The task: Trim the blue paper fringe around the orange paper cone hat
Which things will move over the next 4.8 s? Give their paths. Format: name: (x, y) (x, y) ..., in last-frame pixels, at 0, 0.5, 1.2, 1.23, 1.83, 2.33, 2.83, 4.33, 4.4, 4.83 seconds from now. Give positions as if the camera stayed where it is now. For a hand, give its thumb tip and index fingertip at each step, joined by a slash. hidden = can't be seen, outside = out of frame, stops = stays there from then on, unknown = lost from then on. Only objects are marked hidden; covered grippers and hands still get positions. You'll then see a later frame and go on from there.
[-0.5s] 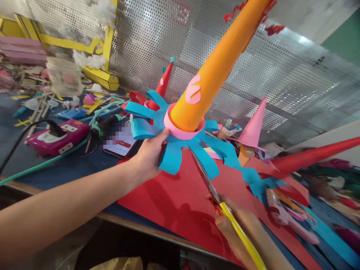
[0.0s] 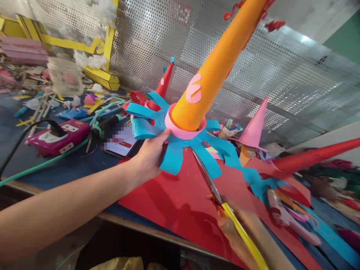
orange paper cone hat with blue fringe: (193, 102) (194, 102) (195, 102) (195, 102) (195, 102) (195, 105) (193, 103) (205, 120) (204, 119) (193, 110)
yellow-handled scissors: (222, 206) (221, 204) (219, 201) (219, 201) (218, 202) (219, 203) (216, 211) (214, 199) stops

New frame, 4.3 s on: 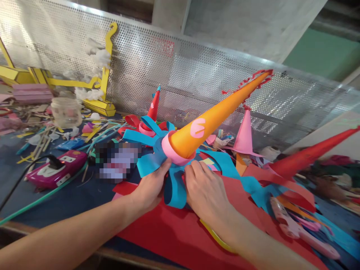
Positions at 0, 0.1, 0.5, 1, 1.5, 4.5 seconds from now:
orange paper cone hat with blue fringe: (190, 137) (190, 136) (179, 129) (182, 133) (188, 137) (189, 135)
right hand: (196, 179)/(186, 180) (196, 183)/(187, 185) (223, 202)/(213, 202) (228, 205)/(227, 216) (212, 187)/(208, 188) (201, 161)/(202, 169)

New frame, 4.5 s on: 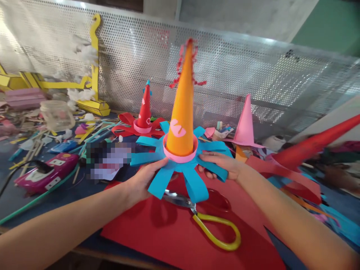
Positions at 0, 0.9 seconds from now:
right hand: (195, 156)/(196, 164) (199, 182)/(193, 189)

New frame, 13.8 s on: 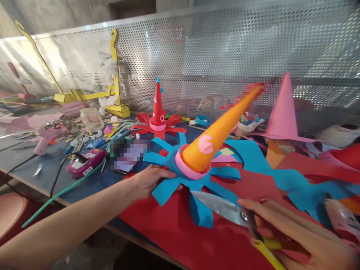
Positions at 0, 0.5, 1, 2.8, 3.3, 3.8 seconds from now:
orange paper cone hat with blue fringe: (201, 151) (199, 151) (198, 149) (217, 137) (218, 142) (210, 138)
yellow-handled scissors: hidden (229, 175) (225, 154) (255, 155) (251, 157) (247, 159)
left hand: (180, 175)/(181, 168) (172, 170)/(174, 164) (172, 174)/(176, 171) (150, 192)/(142, 206) (174, 151)/(175, 154) (178, 153)/(178, 148)

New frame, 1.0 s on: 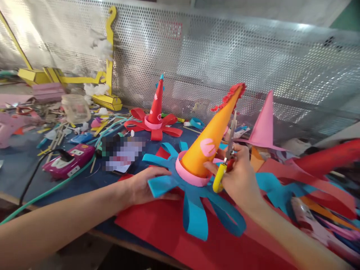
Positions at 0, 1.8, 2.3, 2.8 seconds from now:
orange paper cone hat with blue fringe: (202, 153) (224, 143) (225, 148) (218, 144)
yellow-handled scissors: (228, 159) (260, 163) (257, 165) (254, 167)
left hand: (175, 177)/(179, 174) (157, 197)/(148, 213) (181, 154)/(178, 157) (184, 156)/(181, 150)
right hand: (205, 163)/(222, 152) (227, 158)/(251, 149) unknown

